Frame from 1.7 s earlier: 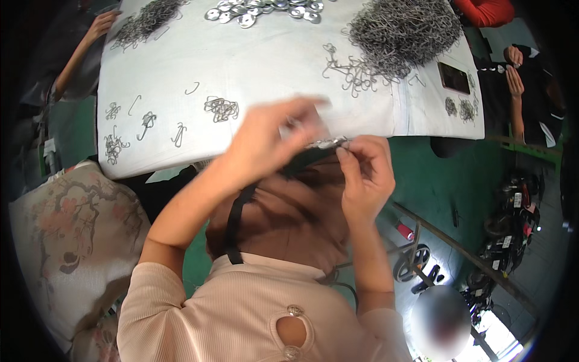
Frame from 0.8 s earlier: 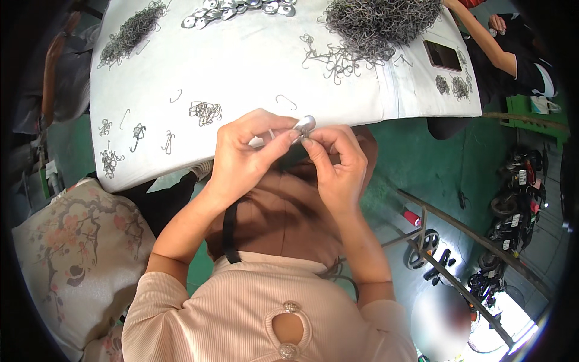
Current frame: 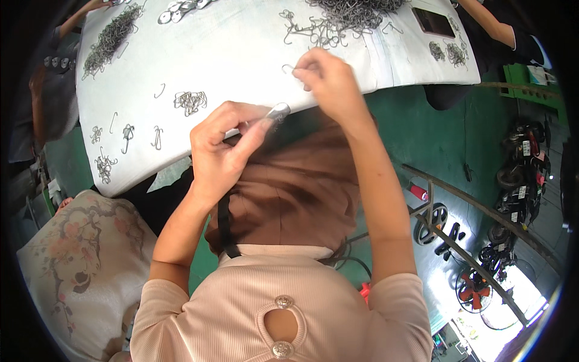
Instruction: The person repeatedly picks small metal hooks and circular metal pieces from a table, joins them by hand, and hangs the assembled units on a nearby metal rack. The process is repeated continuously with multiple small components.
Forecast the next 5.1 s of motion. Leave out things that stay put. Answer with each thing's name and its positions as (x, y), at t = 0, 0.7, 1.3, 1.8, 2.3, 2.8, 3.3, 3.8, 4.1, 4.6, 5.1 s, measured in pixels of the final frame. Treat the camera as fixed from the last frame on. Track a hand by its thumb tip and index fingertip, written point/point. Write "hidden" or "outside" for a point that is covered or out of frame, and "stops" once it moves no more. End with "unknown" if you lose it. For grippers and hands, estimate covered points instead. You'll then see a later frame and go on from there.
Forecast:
chain of metal discs and hooks: (277, 114) (305, 116) (399, 138) (513, 269) (461, 328) outside outside outside outside outside outside
small wire hook: (290, 69) (317, 99) (494, 143) hidden hidden hidden hidden hidden hidden hidden hidden
left hand: (264, 124)/(266, 113) (289, 129)/(293, 118) (301, 92)/(316, 76) (251, 36)/(268, 25) (335, 85)/(364, 78) (324, 75)/(357, 74) (320, 69)/(350, 68) (318, 67)/(348, 66) (319, 67)/(349, 65) (321, 68)/(350, 65) (324, 68)/(351, 67)
right hand: (296, 75)/(300, 71) (316, 117)/(316, 114) (463, 148)/(466, 127) unknown

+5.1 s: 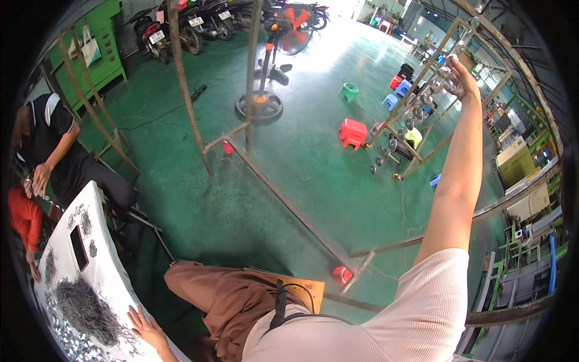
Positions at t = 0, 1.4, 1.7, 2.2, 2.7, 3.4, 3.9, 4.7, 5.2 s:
chain of metal discs and hooks: (420, 107) (416, 102) (409, 100) (421, 100) (423, 102) (421, 97) (419, 105) (415, 104) hidden
right hand: (452, 56)/(448, 57) (460, 23)/(464, 30) (457, 23)/(462, 32) (449, 42)/(453, 48) (441, 58)/(445, 66) (411, 94)/(416, 98) (406, 107)/(413, 110) (367, 150)/(386, 149) (251, 250)/(243, 245)

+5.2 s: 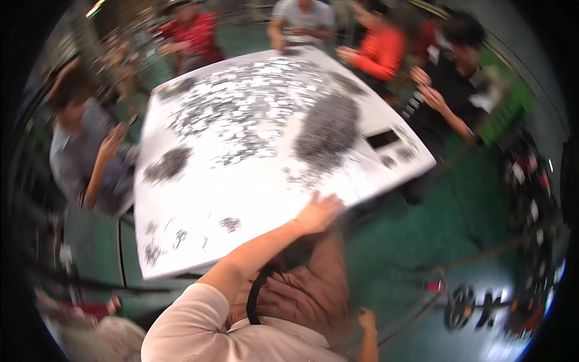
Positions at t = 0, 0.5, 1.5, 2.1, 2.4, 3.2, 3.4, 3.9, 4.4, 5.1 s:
left hand: (330, 218)/(341, 205) (331, 215)/(335, 205) (327, 219)/(332, 209) (315, 212)/(320, 208) (274, 217)/(278, 209) (264, 192)/(267, 181) (274, 180)/(278, 168) (254, 203)/(265, 195) (308, 247)/(310, 241) (198, 255)/(202, 244)
right hand: (355, 314)/(360, 307) (321, 267)/(324, 261) (299, 284)/(302, 280) (272, 187)/(268, 182) (233, 158)/(239, 139) (326, 187)/(325, 183) (303, 185)/(302, 179) (302, 183)/(297, 174) (300, 171)/(299, 168) (254, 188)/(259, 186)

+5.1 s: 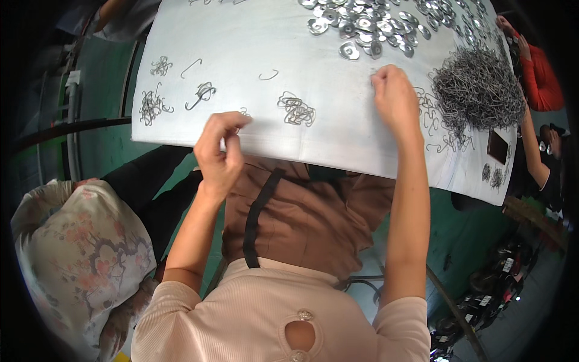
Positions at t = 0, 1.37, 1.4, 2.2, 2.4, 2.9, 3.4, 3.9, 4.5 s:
second chain of metal discs and hooks: hidden hidden hidden hidden (375, 50) (375, 50) (375, 50) (368, 49) (366, 108)
left hand: (229, 133)/(244, 120) (294, 114)/(292, 90) (300, 117)/(296, 90) (325, 115)/(316, 78) (310, 105)/(311, 77) (308, 102)/(312, 76) (310, 97)/(314, 73) (369, 54)/(371, 41) (361, 111)/(360, 110)
right hand: (372, 77)/(378, 77) (414, 126)/(416, 126) (414, 126)/(416, 126) (392, 116)/(392, 114) (439, 136)/(439, 133) (409, 128)/(413, 129) (385, 92)/(392, 95) (400, 118)/(398, 117) (417, 86)/(418, 85)

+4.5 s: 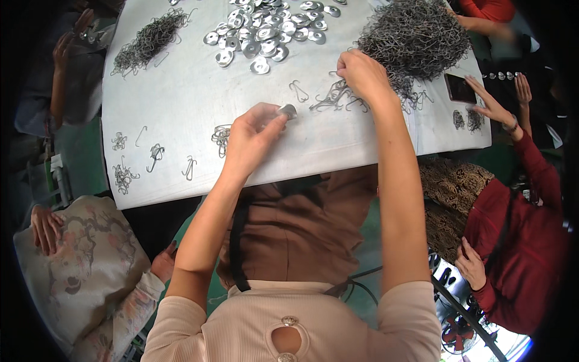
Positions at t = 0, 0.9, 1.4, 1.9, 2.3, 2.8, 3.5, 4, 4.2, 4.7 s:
second chain of metal discs and hooks: (288, 112) hidden hidden (293, 124) (301, 123) (315, 114) (284, 104) (272, 101) (272, 101) (261, 93)
small wire hook: hidden hidden (334, 112) (317, 115) (312, 112) (328, 107) (291, 102) hidden hidden hidden
round metal disc: (260, 66) (260, 66) (260, 66) (260, 66) (260, 66) (256, 67) (282, 100) hidden hidden hidden
left hand: (282, 117)/(283, 117) (350, 340)/(363, 337) (308, 242)/(313, 234) (283, 129)/(286, 125) (294, 132)/(294, 126) (266, 83)/(261, 72) (283, 90)/(285, 93) (272, 101)/(274, 97) (272, 97)/(278, 93) (258, 102)/(266, 80)
right hand: (342, 67)/(344, 65) (339, 79)/(353, 73) (341, 104)/(341, 98) (318, 122)/(319, 118) (312, 121)/(311, 122) (323, 114)/(324, 112) (295, 111)/(298, 105) (288, 109)/(288, 105) (291, 110)/(290, 106) (343, 102)/(350, 102)

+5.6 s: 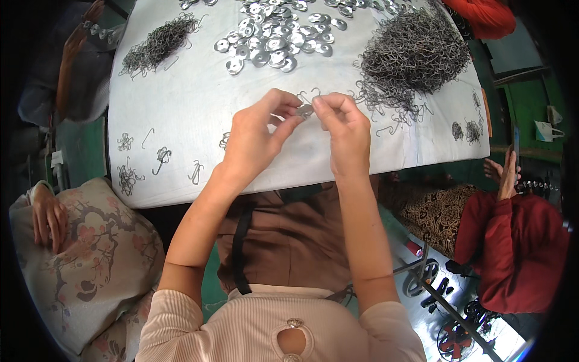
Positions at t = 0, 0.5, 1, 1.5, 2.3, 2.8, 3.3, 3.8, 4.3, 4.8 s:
second chain of metal discs and hooks: (305, 110) (319, 107) (302, 90) (300, 90) (306, 109) (327, 129) (338, 207) (333, 206) (326, 200) (324, 196)
small wire hook: (316, 94) (331, 95) (309, 89) hidden hidden hidden hidden hidden hidden hidden
round metal disc: hidden (279, 40) (307, 78) (301, 82) (308, 105) hidden hidden hidden hidden hidden
small wire hook: hidden hidden hidden hidden (337, 97) (355, 121) (353, 214) hidden hidden hidden
round metal disc: hidden hidden hidden hidden hidden hidden (265, 86) (335, 204) hidden hidden
small wire hook: hidden hidden hidden hidden hidden hidden (389, 131) (389, 131) (386, 129) (357, 178)
left hand: (300, 119)/(296, 104) (268, 48)/(282, 41) (295, 85)/(294, 85) (288, 96)/(284, 89) (294, 121)/(290, 114) (297, 120)/(296, 106) (261, 89)/(258, 89) (324, 211)/(324, 204) (319, 207)/(319, 201) (316, 205)/(315, 199)
right hand: (315, 102)/(315, 104) (327, 104)/(331, 101) (308, 97)/(313, 96) (338, 106)/(344, 95) (338, 107)/(334, 101) (342, 132)/(351, 126) (347, 215)/(354, 213) (331, 216)/(338, 212) (388, 130)/(390, 128) (358, 179)/(353, 179)

